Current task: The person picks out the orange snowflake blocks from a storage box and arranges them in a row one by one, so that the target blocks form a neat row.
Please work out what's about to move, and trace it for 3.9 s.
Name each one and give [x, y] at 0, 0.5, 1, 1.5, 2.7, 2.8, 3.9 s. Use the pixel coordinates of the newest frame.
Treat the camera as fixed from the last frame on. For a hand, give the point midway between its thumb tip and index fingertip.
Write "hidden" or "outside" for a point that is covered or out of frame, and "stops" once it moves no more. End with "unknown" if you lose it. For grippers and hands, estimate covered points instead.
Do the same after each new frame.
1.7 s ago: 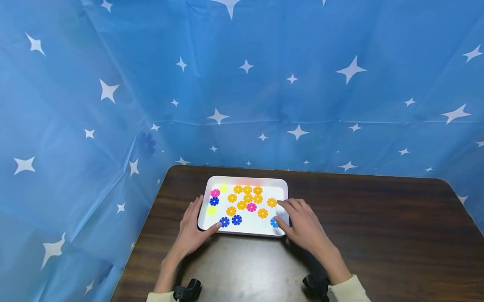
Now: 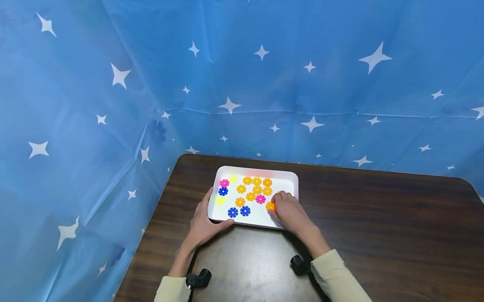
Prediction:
orange snowflake block: [271, 206] [271, 205] [280, 196] [297, 186] [304, 190] stops
right hand: [264, 204] [263, 202] [272, 194] [288, 184] [295, 187] [295, 187] [293, 180]

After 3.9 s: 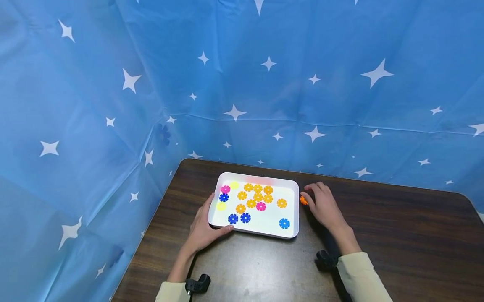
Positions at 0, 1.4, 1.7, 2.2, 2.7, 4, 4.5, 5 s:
orange snowflake block: [282, 203] [282, 203] [282, 203] [281, 203] [281, 202] [297, 195] [307, 196] [315, 199]
right hand: [294, 189] [273, 199] [273, 201] [273, 202] [272, 200] [286, 193] [297, 193] [305, 194]

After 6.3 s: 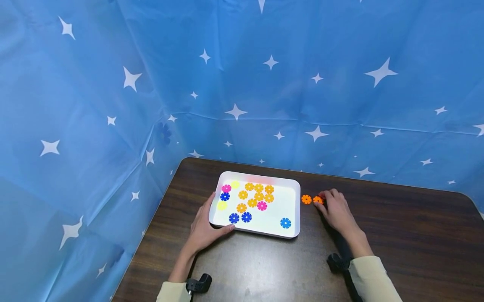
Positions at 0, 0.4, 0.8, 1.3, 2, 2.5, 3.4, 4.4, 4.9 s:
right hand: [307, 196] [306, 193] [302, 191] [294, 188] [276, 191] [267, 194] [262, 195] [263, 194] [268, 193]

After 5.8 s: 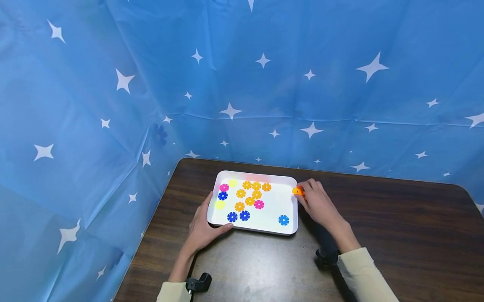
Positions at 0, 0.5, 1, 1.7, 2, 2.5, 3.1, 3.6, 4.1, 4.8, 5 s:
orange snowflake block: [298, 191] [309, 192] [320, 195] [326, 196] stops
right hand: [287, 189] [299, 189] [310, 191] [315, 193] [315, 193] [315, 194] [310, 191] [301, 189] [287, 186] [272, 185] [268, 185]

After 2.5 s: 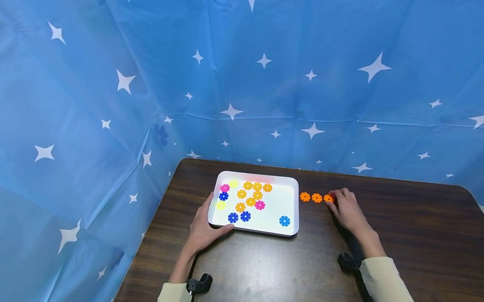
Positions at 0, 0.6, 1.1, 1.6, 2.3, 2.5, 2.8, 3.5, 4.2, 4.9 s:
right hand: [317, 195] [311, 191] [302, 189] [288, 186] [273, 186] [269, 186] [266, 186] [261, 188] stops

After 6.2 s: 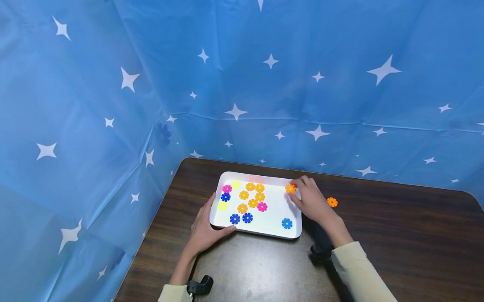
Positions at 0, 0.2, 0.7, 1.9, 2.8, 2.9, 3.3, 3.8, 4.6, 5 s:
orange snowflake block: [291, 189] [297, 188] [309, 190] [333, 199] [344, 203] stops
right hand: [281, 187] [287, 186] [298, 188] [321, 195] [331, 199] [331, 199] [331, 199] [329, 196] [309, 192] [299, 190]

